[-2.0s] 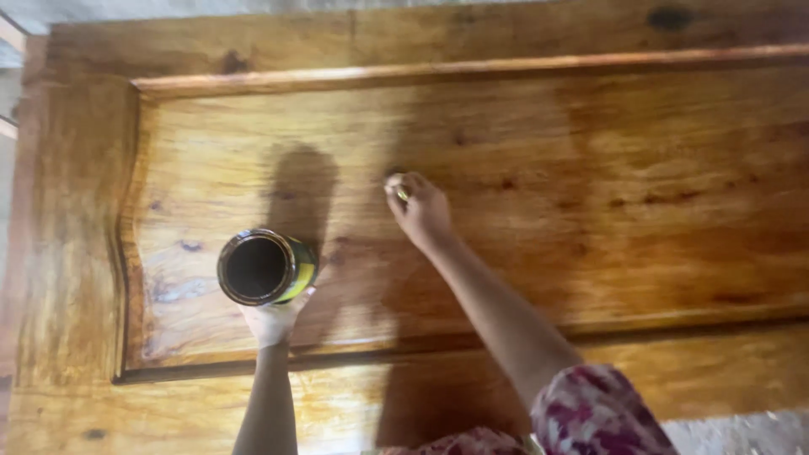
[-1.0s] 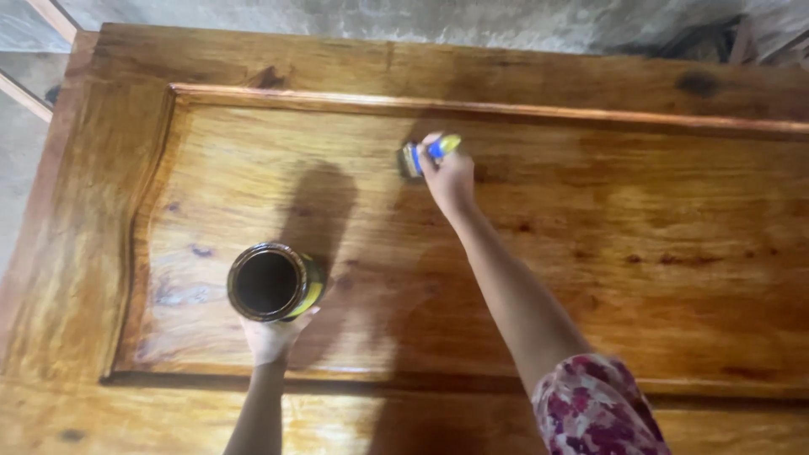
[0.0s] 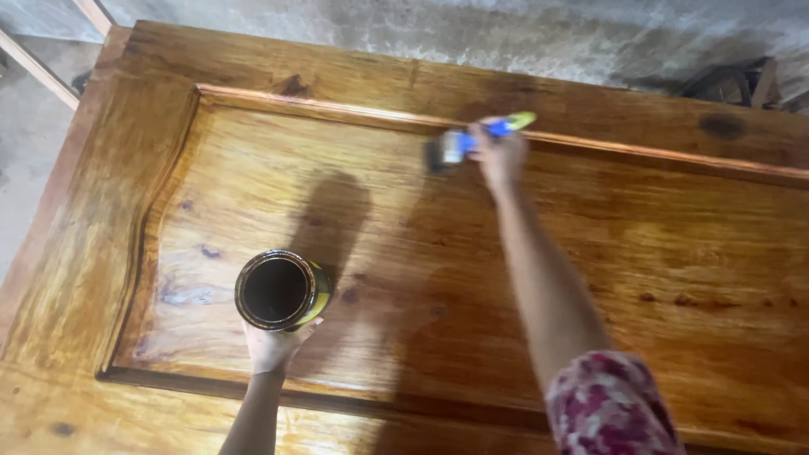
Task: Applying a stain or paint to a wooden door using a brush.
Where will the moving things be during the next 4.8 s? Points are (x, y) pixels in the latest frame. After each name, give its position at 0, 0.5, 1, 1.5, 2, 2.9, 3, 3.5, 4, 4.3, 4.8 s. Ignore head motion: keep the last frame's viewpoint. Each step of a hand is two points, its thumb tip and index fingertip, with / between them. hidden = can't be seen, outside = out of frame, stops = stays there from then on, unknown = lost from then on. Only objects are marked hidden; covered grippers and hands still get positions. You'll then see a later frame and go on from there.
open can of wood stain: (281, 291) (280, 290) (276, 287) (276, 281) (278, 273) (281, 272) (284, 272) (274, 276) (290, 307) (300, 357) (275, 405)
blue and yellow paintbrush: (470, 140) (687, 185) (442, 214) (739, 283) (436, 279) (487, 366) (463, 372) (739, 448) (416, 377) (325, 393) (275, 434)
left hand: (319, 322)/(272, 282) (320, 320)/(270, 280) (318, 320)/(277, 285) (316, 312)/(278, 285) (316, 310)/(270, 281) (321, 308)/(266, 279) (322, 309)/(263, 279) (312, 315)/(263, 270) (314, 337)/(267, 289) (316, 395)/(260, 329) (303, 435)/(246, 387)
right hand: (477, 126)/(482, 125) (690, 172)/(682, 174) (455, 206)/(460, 203) (742, 270)/(727, 270) (435, 278)/(439, 274) (480, 370)/(484, 364) (470, 371)/(474, 365) (717, 434)/(718, 441) (421, 374)/(426, 370) (325, 395)/(329, 387) (258, 446)/(269, 422)

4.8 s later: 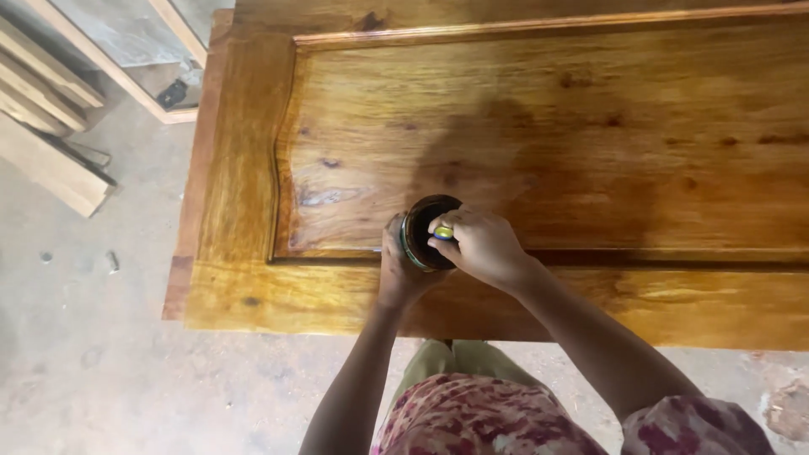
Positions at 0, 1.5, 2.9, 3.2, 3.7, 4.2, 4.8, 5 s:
open can of wood stain: (429, 233) (359, 203) (190, 208) (172, 219) (166, 217) (161, 205) stops
blue and yellow paintbrush: (442, 234) (471, 189) (348, 239) (520, 247) (299, 231) (308, 235) (436, 217) (532, 221)
left hand: (451, 261)/(408, 214) (370, 240)/(326, 184) (229, 228)/(180, 190) (214, 238)/(174, 207) (202, 232)/(165, 204) (195, 222)/(160, 192) (204, 220)/(171, 191) (199, 218)/(164, 187)
right hand: (432, 242)/(435, 227) (483, 181)/(488, 188) (365, 241)/(368, 230) (517, 236)/(529, 236) (297, 236)/(301, 225) (312, 234)/(318, 229) (442, 213)/(450, 212) (540, 210)/(546, 211)

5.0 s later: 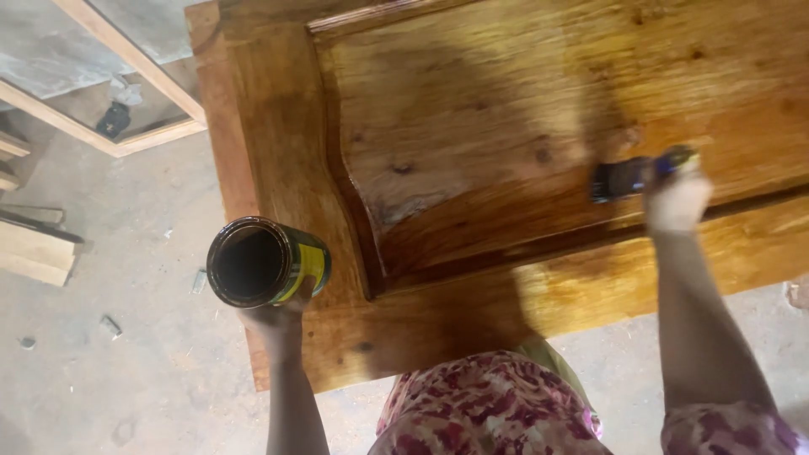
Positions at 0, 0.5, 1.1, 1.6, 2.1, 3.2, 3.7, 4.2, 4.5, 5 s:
open can of wood stain: (265, 263) (258, 273) (268, 264) (293, 261) (349, 224) (355, 219) (380, 207) (356, 196) (291, 230) (247, 238)
blue and yellow paintbrush: (638, 173) (373, 230) (642, 210) (440, 223) (507, 186) (630, 153) (623, 144) (479, 149) (401, 183) (391, 148)
left hand: (313, 270)/(259, 244) (309, 276)/(251, 255) (317, 276)/(253, 245) (334, 270)/(279, 243) (389, 245)/(314, 217) (397, 232)/(334, 199) (422, 223)/(345, 197) (399, 216)/(323, 197) (341, 238)/(266, 222) (294, 250)/(230, 232)
right hand: (648, 160)/(653, 159) (369, 239)/(369, 230) (643, 208)/(651, 207) (439, 227)/(445, 219) (520, 177)/(518, 179) (642, 147)/(644, 139) (623, 148)/(620, 146) (470, 152)/(474, 149) (401, 176)/(404, 170) (389, 150)/(391, 143)

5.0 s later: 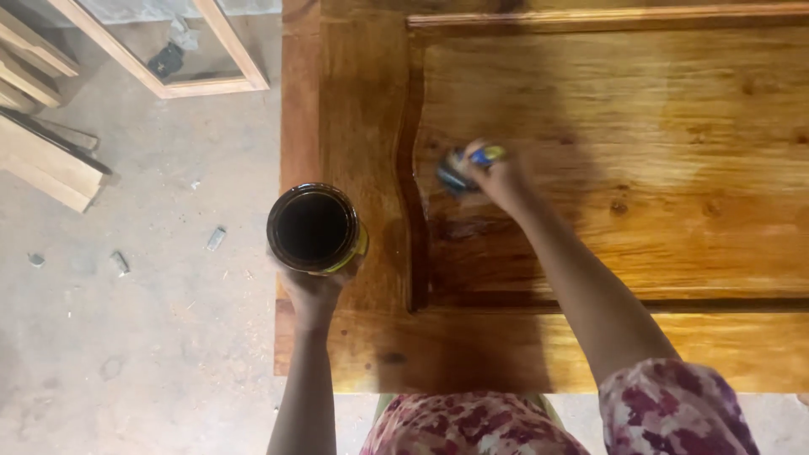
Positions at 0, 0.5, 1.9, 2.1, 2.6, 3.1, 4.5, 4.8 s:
open can of wood stain: (315, 229) (305, 220) (319, 217) (320, 215) (315, 228) (349, 233) (414, 216) (421, 210)
blue and yellow paintbrush: (468, 164) (539, 208) (608, 203) (427, 245) (668, 281) (492, 281) (444, 192) (460, 188)
left hand: (359, 251)/(298, 219) (348, 243)/(278, 210) (359, 246)/(290, 209) (359, 241)/(290, 207) (357, 251)/(293, 208) (381, 260)/(315, 227) (432, 245)/(372, 198) (436, 237)/(379, 192)
right hand: (466, 166)/(469, 159) (527, 215)/(531, 207) (645, 209)/(621, 209) (457, 239)/(435, 242) (701, 275)/(684, 277) (487, 278)/(492, 271) (431, 203)/(444, 190) (447, 200)/(458, 188)

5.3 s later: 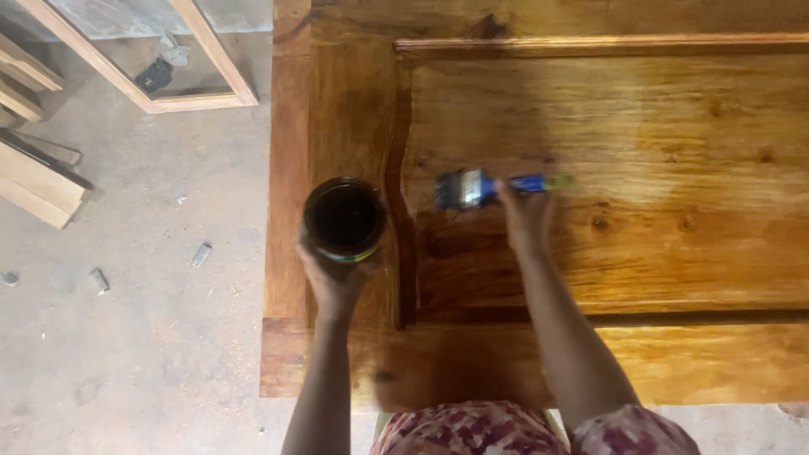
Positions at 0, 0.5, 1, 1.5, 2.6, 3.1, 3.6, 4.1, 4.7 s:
open can of wood stain: (344, 220) (290, 254) (279, 256) (277, 263) (295, 258) (260, 295) (248, 290) (242, 301) (260, 290)
blue and yellow paintbrush: (496, 187) (731, 190) (468, 172) (442, 183) (447, 220) (424, 144) (429, 195) (436, 64) (467, 198)
left hand: (377, 252)/(308, 217) (335, 266)/(266, 237) (312, 278)/(274, 259) (318, 269)/(269, 244) (337, 271)/(291, 248) (307, 299)/(268, 281) (302, 293)/(261, 277) (313, 348)/(264, 330) (306, 300)/(252, 275)
right hand: (504, 180)/(522, 168) (737, 179)/(727, 186) (463, 169)/(470, 167) (443, 177)/(448, 179) (440, 216)/(449, 212) (414, 141)/(421, 143) (416, 198)/(425, 193) (426, 61)/(435, 53) (461, 198)/(470, 195)

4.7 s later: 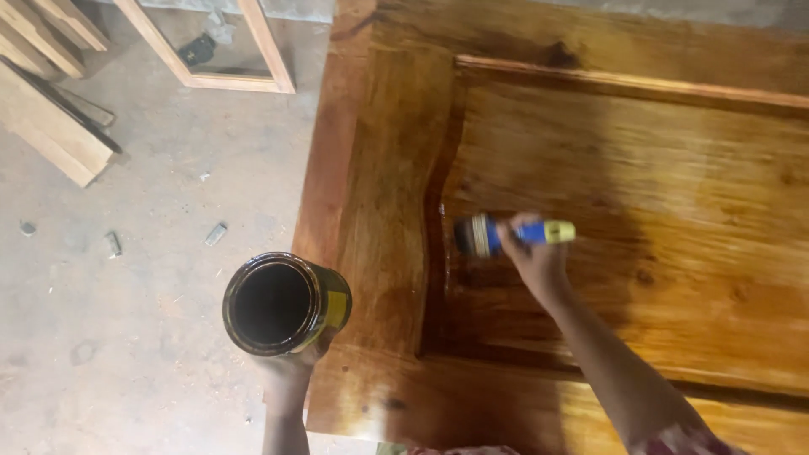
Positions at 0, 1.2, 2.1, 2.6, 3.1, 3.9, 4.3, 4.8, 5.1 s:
open can of wood stain: (284, 305) (326, 290) (367, 199) (421, 186) (403, 168) (394, 145) (380, 147) stops
blue and yellow paintbrush: (508, 234) (547, 260) (718, 279) (476, 169) (431, 149) (544, 133) (553, 184) (609, 178) (497, 170)
left hand: (331, 322)/(278, 287) (366, 315)/(327, 271) (401, 222)/(342, 185) (439, 223)/(385, 166) (430, 205)/(372, 151) (423, 177)/(360, 133) (413, 188)/(341, 143) stops
right hand: (502, 233)/(512, 231) (548, 260)/(554, 257) (735, 267)/(733, 272) (471, 167)/(475, 165) (415, 156)/(427, 156) (540, 123)/(556, 121) (561, 172)/(573, 176) (617, 164)/(634, 166) (508, 160)/(519, 162)

